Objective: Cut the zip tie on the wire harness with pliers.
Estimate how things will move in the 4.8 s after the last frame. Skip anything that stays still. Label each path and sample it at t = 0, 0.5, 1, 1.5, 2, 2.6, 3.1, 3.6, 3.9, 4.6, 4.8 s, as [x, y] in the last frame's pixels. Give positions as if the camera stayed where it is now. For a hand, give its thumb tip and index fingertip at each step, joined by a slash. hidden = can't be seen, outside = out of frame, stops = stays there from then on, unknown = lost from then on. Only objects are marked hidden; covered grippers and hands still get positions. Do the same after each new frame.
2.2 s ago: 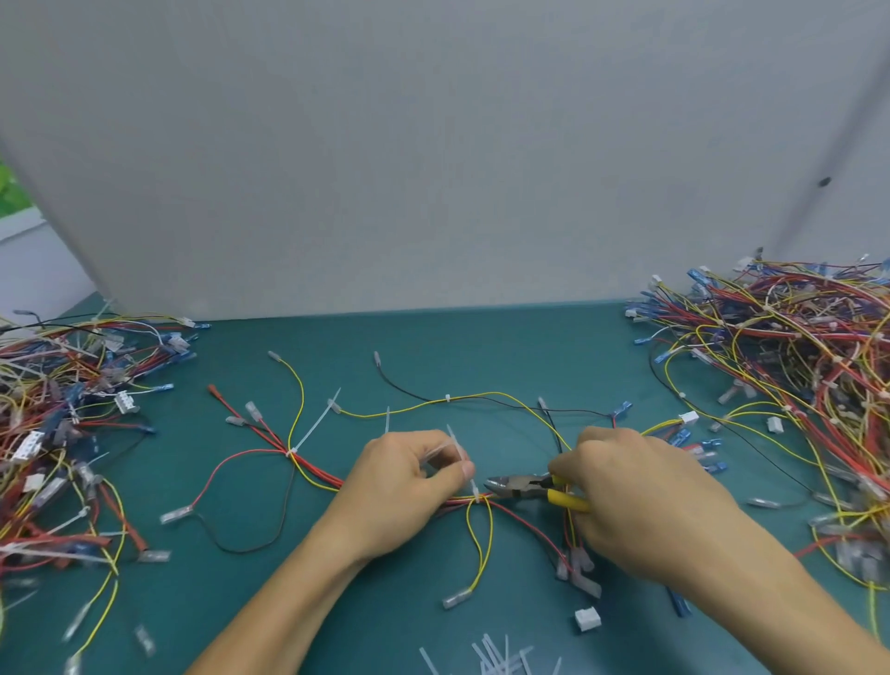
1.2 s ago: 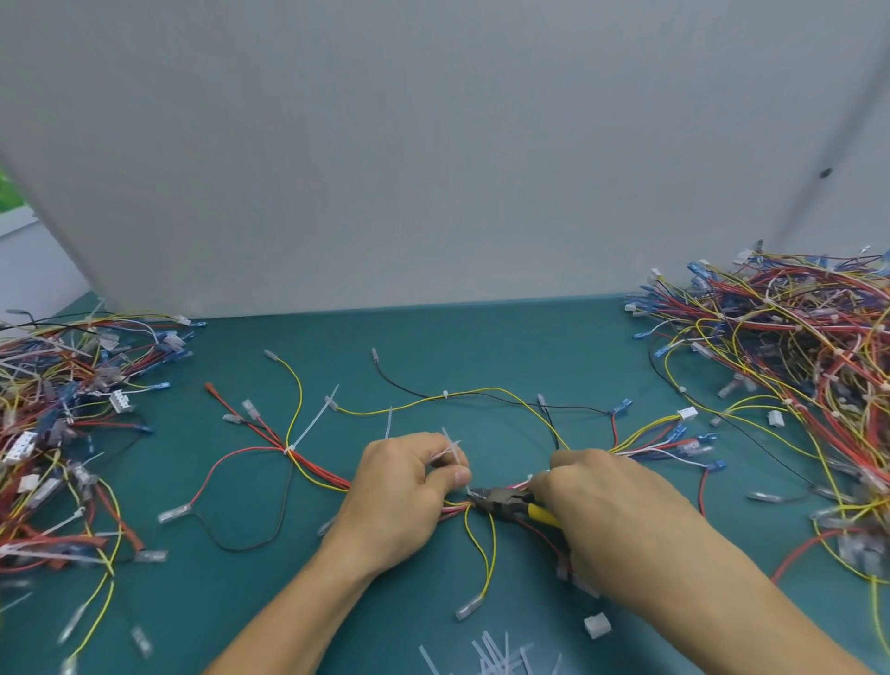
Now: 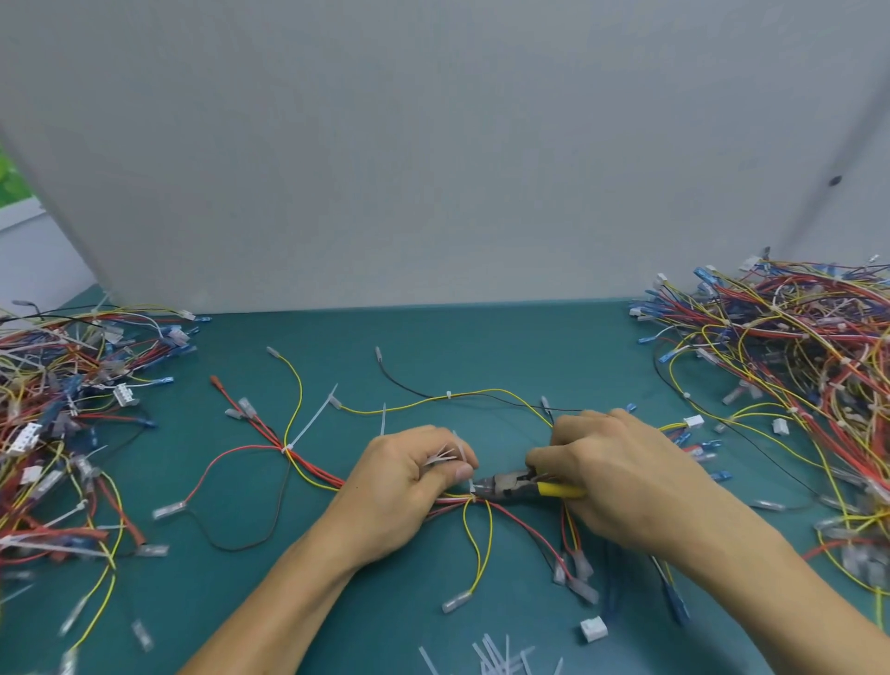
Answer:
yellow-handled cutting pliers: [538, 487] [537, 487] [537, 490] [536, 491] [533, 494] [529, 496] [495, 500] [586, 470] [545, 501] [524, 513] [520, 507]
red and yellow wire harness: [470, 498] [470, 498] [470, 498] [469, 499] [468, 499] [466, 499] [461, 505] [563, 507] [549, 512] [519, 522] [517, 517]
bunch of cut zip tie tails: [439, 458] [437, 459] [437, 460] [436, 462] [438, 461] [433, 454] [306, 429] [389, 447] [437, 457] [430, 477] [425, 467]
white zip tie tail: [463, 465] [463, 465] [464, 465] [463, 466] [461, 463] [458, 457] [313, 375] hidden hidden hidden hidden
white zip tie tail: [382, 420] [382, 420] [382, 420] [382, 420] [382, 420] [382, 420] [382, 420] [458, 467] [457, 467] [450, 483] [449, 476]
white zip tie tail: [314, 416] [314, 416] [314, 416] [314, 416] [314, 416] [314, 416] [350, 416] [384, 415] stops
left hand: [461, 464]/[473, 471] [460, 464]/[471, 474] [465, 464]/[473, 467] [462, 464]/[472, 466] [462, 464]/[468, 475] [458, 460]/[465, 473] [321, 413]/[331, 393] [434, 437]/[463, 444] [475, 453]/[469, 475] [463, 498]/[467, 494] [460, 491]/[463, 487]
right hand: [549, 464]/[536, 463] [547, 469]/[531, 468] [554, 478]/[538, 476] [563, 478]/[552, 490] [562, 479]/[551, 485] [568, 486]/[556, 489] [485, 504]/[496, 491] [579, 488]/[594, 482] [542, 503]/[546, 486] [510, 529]/[531, 503] [497, 530]/[530, 500]

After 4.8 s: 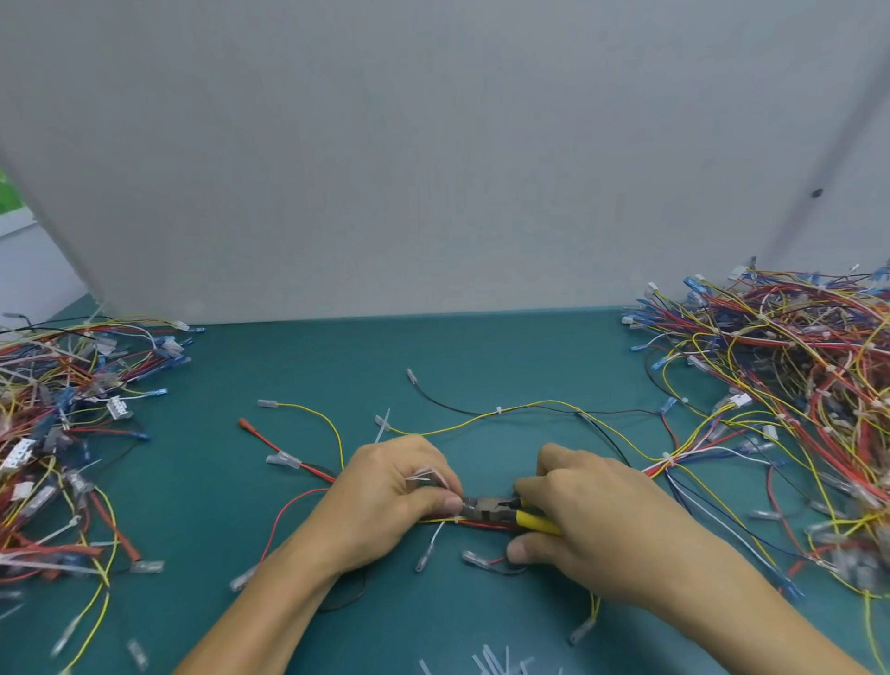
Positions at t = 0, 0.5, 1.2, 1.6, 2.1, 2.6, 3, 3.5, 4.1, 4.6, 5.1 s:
yellow-handled cutting pliers: [517, 516] [511, 519] [515, 522] [515, 524] [515, 525] [514, 526] [514, 527] [512, 526] [515, 490] [486, 521] [415, 495]
red and yellow wire harness: [515, 526] [509, 526] [508, 531] [507, 532] [508, 534] [507, 533] [510, 535] [508, 534] [500, 531] [500, 531] [549, 522]
bunch of cut zip tie tails: [423, 477] [420, 473] [414, 468] [416, 469] [415, 470] [416, 468] [413, 466] [398, 456] [282, 444] [353, 427] [323, 424]
white zip tie tail: [448, 487] [449, 480] [450, 491] [445, 491] [450, 490] [452, 491] [460, 491] [447, 470] [272, 381] hidden hidden
white zip tie tail: [382, 426] [382, 426] [382, 426] [382, 426] [382, 426] [382, 426] [382, 426] [382, 426] [382, 426] [358, 451] [348, 433]
left hand: [458, 501]/[461, 498] [453, 495]/[455, 504] [449, 490]/[450, 498] [445, 492]/[449, 499] [452, 491]/[451, 500] [456, 483]/[460, 493] [457, 483]/[465, 488] [447, 466]/[461, 462] [305, 423]/[297, 403] [372, 422]/[364, 444] [373, 441]/[365, 441]
right hand: [495, 540]/[527, 509] [497, 539]/[519, 501] [494, 548]/[526, 517] [499, 548]/[521, 513] [498, 544]/[522, 514] [497, 544]/[521, 512] [498, 544]/[522, 513] [496, 543]/[518, 511] [530, 510]/[511, 487] [478, 533]/[483, 511] [408, 493]/[430, 488]

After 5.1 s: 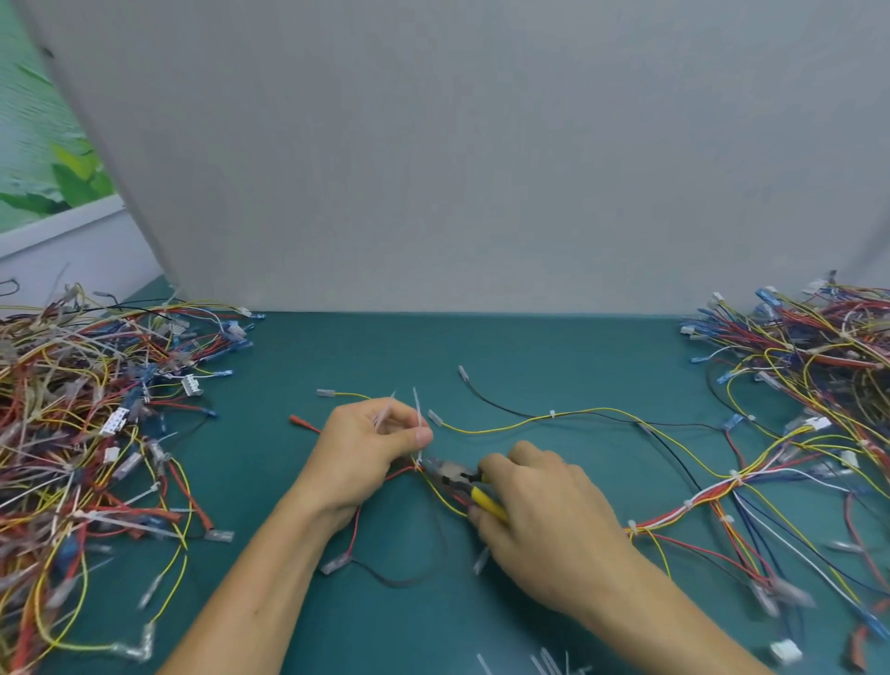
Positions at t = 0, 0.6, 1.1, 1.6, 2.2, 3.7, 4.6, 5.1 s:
yellow-handled cutting pliers: [473, 491] [467, 494] [458, 490] [452, 498] [454, 499] [443, 493] [676, 424] [743, 426]
red and yellow wire harness: [619, 530] [618, 530] [612, 530] [614, 533] [617, 532] [615, 534] [631, 548] [631, 548]
bunch of cut zip tie tails: [382, 415] [376, 420] [376, 422] [375, 423] [396, 436] [372, 422] outside outside
left hand: [429, 435]/[422, 434] [424, 444]/[418, 438] [424, 444]/[419, 440] [417, 448]/[414, 449] [421, 464]/[424, 460] [414, 433]/[412, 436] [586, 666]/[580, 629] outside/[631, 667]
right hand: [467, 489]/[487, 485] [466, 489]/[482, 493] [463, 482]/[474, 493] [463, 494]/[467, 496] [459, 499]/[466, 490] [459, 488]/[461, 477] [648, 418]/[681, 447] [714, 442]/[744, 460]

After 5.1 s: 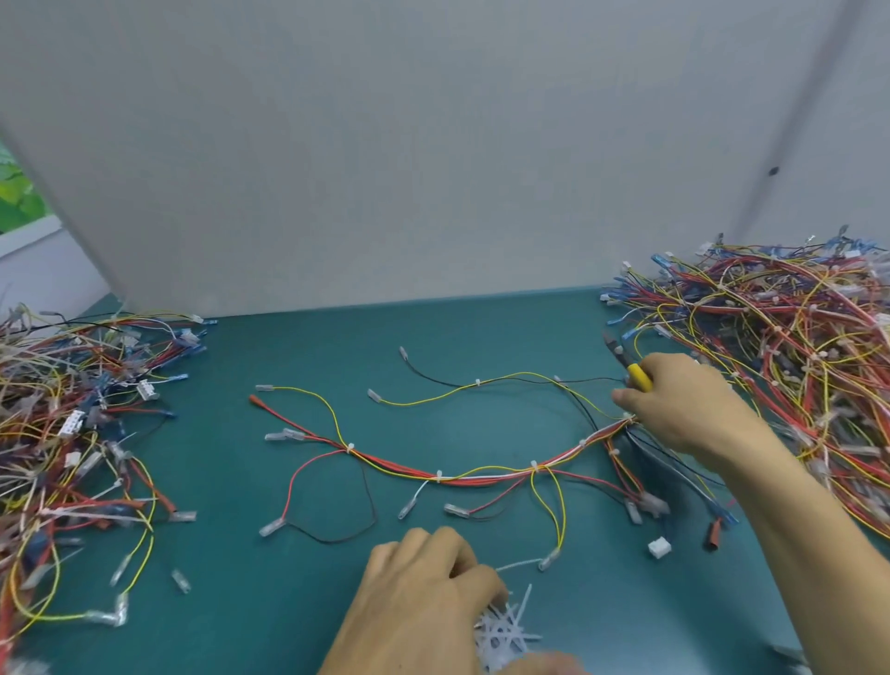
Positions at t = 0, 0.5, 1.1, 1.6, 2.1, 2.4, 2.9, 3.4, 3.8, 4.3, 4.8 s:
yellow-handled cutting pliers: [634, 370] [618, 391] [588, 303] [550, 319] [564, 325] [568, 331] [563, 294] [515, 330] [538, 306] [623, 349] [633, 347]
red and yellow wire harness: [531, 472] [527, 470] [502, 443] [482, 456] [491, 454] [453, 403] [424, 309] [405, 350] [451, 323] [495, 330] [468, 339]
left hand: [575, 664]/[532, 565] [394, 412]/[347, 451] [366, 364]/[363, 360] [397, 343]/[396, 320] [399, 351]/[411, 336] [406, 302]/[421, 288] [423, 283]/[436, 279] [440, 331]/[457, 340] [428, 296]/[444, 300] [442, 374]/[470, 401] [304, 324]/[346, 328]
right hand: [613, 386]/[637, 398] [624, 400]/[645, 400] [561, 314]/[575, 304] [503, 325]/[515, 311] [519, 327]/[533, 317] [523, 318]/[546, 311] [499, 308]/[494, 271] [463, 324]/[453, 311] [475, 299]/[486, 293] [613, 266]/[639, 287] [587, 295]/[603, 312]

